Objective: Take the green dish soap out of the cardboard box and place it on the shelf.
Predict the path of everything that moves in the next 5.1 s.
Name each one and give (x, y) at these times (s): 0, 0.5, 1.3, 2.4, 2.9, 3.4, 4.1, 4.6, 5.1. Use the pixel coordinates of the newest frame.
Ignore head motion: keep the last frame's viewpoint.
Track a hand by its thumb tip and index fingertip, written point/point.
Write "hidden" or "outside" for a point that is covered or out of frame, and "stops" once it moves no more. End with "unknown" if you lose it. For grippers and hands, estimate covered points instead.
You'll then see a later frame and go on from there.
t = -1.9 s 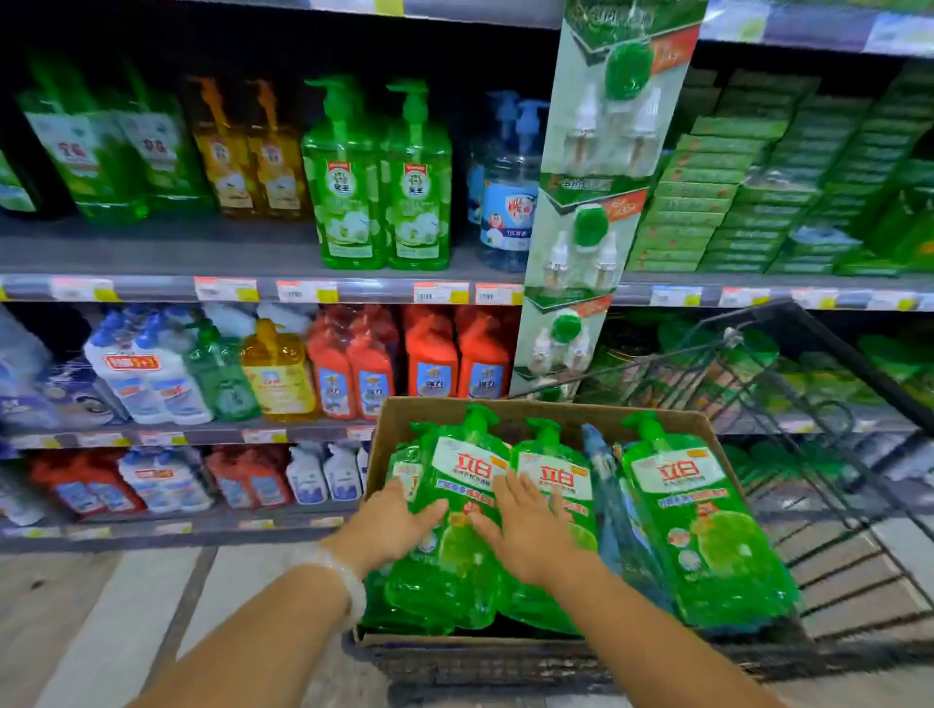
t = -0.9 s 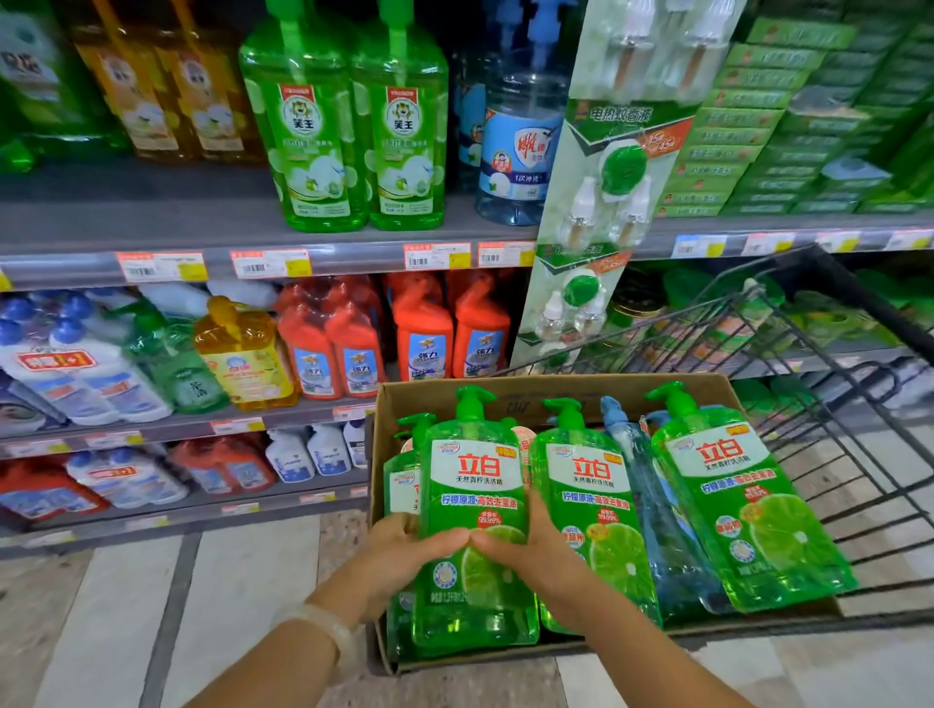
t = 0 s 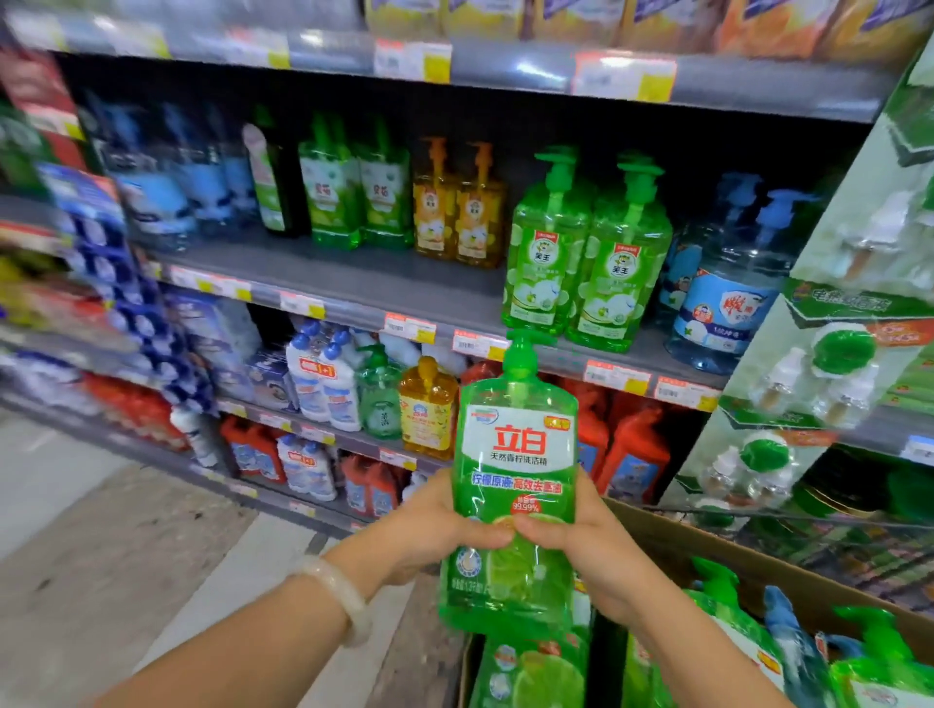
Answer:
green dish soap pump bottle: (512, 496) (77, 423) outside outside outside outside stops
left hand: (506, 543)/(512, 489) (86, 473)/(96, 416) outside outside outside outside outside outside outside
right hand: (507, 532)/(527, 464) (95, 463)/(126, 391) outside outside outside outside/(18, 163) outside/(13, 167) outside outside

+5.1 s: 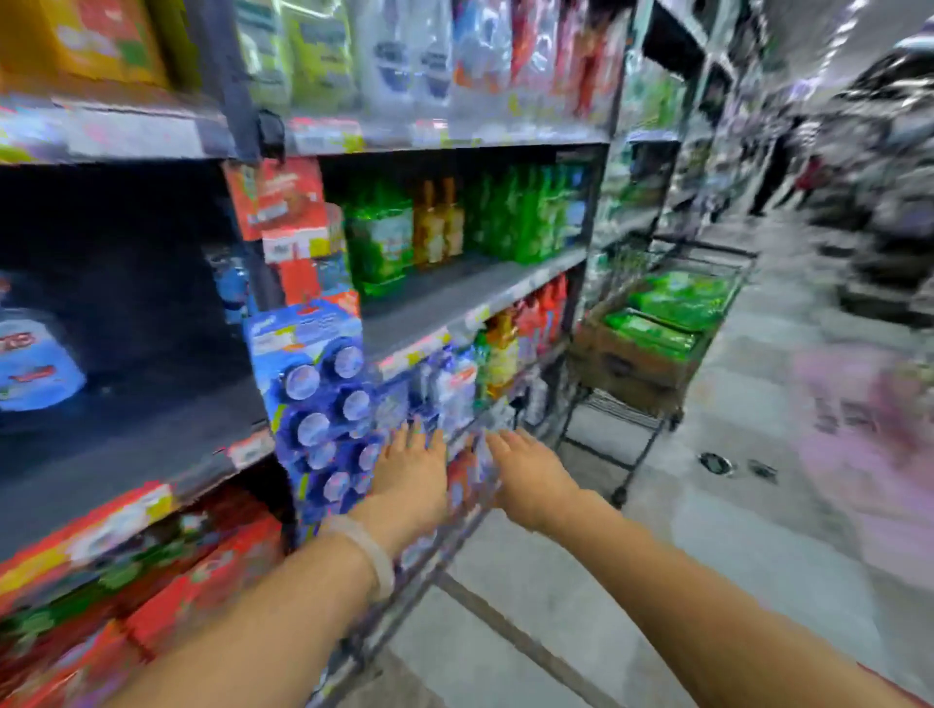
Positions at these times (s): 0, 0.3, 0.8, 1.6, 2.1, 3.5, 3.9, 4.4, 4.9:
left hand: (451, 483)/(436, 415) (627, 429)/(623, 376) (706, 330)/(701, 301) (673, 325)/(652, 322) (673, 340)/(662, 343) (649, 372)/(625, 348) (586, 463)/(553, 437) (252, 488)/(130, 469) outside
right hand: (492, 488)/(488, 430) (664, 442)/(665, 397) (742, 338)/(755, 308) (682, 323)/(680, 313) (662, 334)/(663, 338) (638, 363)/(630, 347) (572, 449)/(537, 440) (223, 472)/(199, 445) outside

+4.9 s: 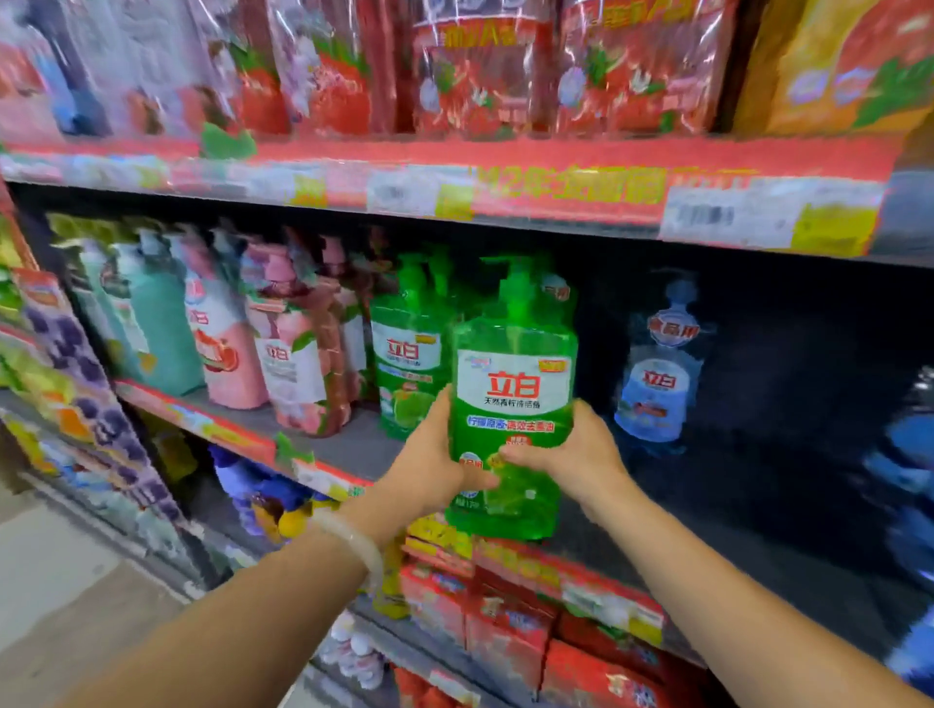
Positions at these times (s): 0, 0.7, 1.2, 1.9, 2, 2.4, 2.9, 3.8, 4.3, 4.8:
left hand: (494, 483)/(468, 389) (480, 432)/(456, 413) (481, 421)/(456, 403) (528, 478)/(535, 437) (574, 510)/(590, 448) outside unknown
right hand: (497, 456)/(526, 414) (481, 422)/(538, 383) (486, 413)/(536, 391) (531, 471)/(571, 425) (568, 498)/(604, 449) outside unknown

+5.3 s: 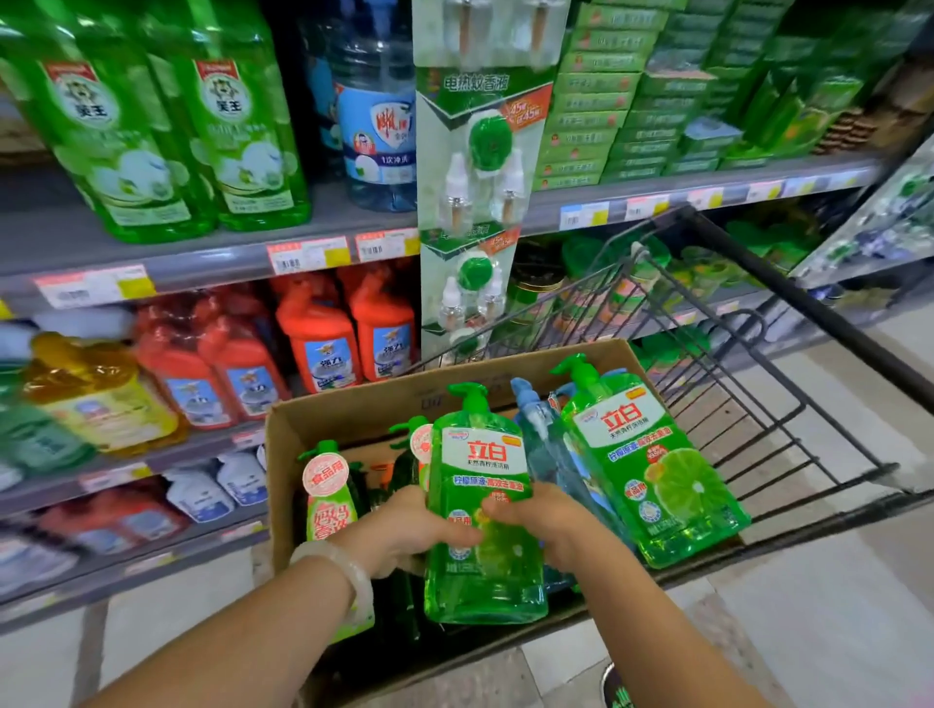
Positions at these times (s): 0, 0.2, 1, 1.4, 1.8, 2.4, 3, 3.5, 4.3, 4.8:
left hand: (484, 537)/(475, 514) (465, 545)/(457, 511) unknown

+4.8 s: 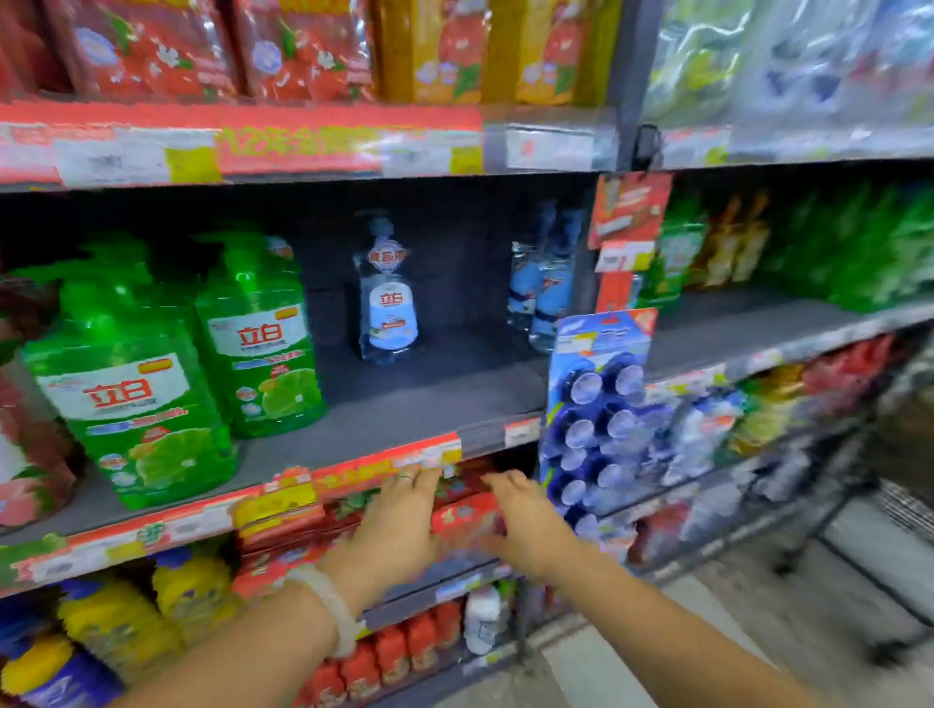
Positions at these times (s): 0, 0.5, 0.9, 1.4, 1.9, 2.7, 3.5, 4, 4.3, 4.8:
left hand: (447, 529)/(440, 459) outside outside outside outside outside outside outside outside outside
right hand: (476, 534)/(482, 474) outside outside outside outside outside outside outside outside outside

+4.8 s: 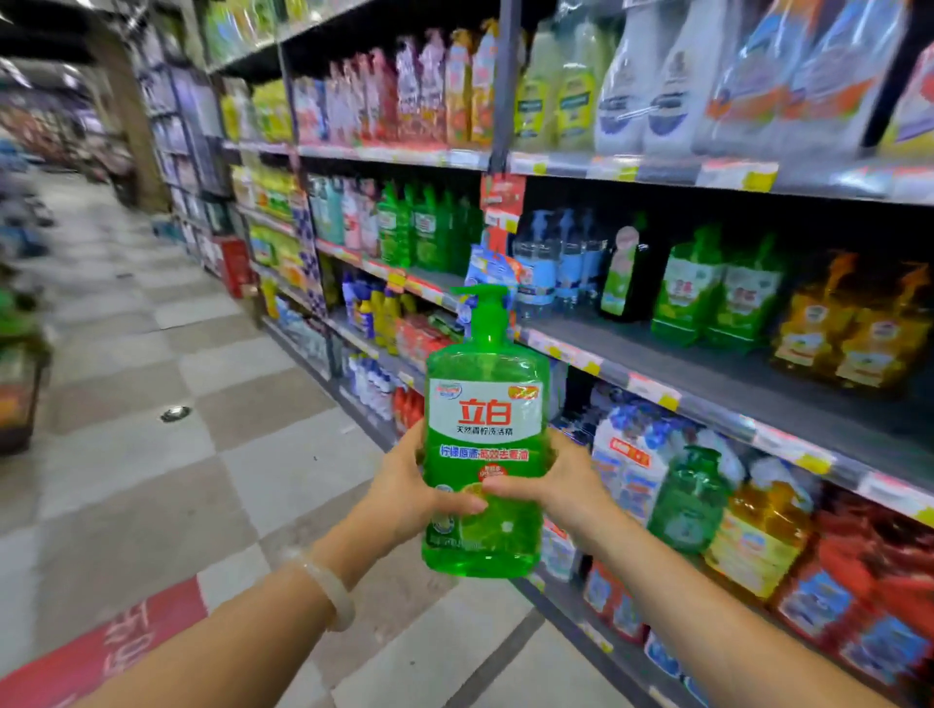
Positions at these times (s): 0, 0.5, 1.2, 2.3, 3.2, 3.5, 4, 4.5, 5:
green dish soap pump bottle: (485, 450) (392, 307) (377, 238) (409, 227) (406, 225) (404, 225) (401, 223) (400, 227) hidden
left hand: (481, 514)/(462, 435) (393, 349)/(384, 312) (377, 267)/(376, 240) (409, 251)/(413, 231) (406, 245)/(404, 241) (406, 244)/(402, 245) (401, 250)/(400, 248) (419, 303)/(440, 291) (418, 422)/(451, 416)
right hand: (482, 492)/(499, 446) (396, 338)/(401, 311) (379, 262)/(391, 245) (411, 250)/(430, 240) (408, 249)/(431, 241) (408, 250)/(430, 242) (401, 260)/(429, 253) (419, 312)/(447, 303) (421, 430)/(454, 436)

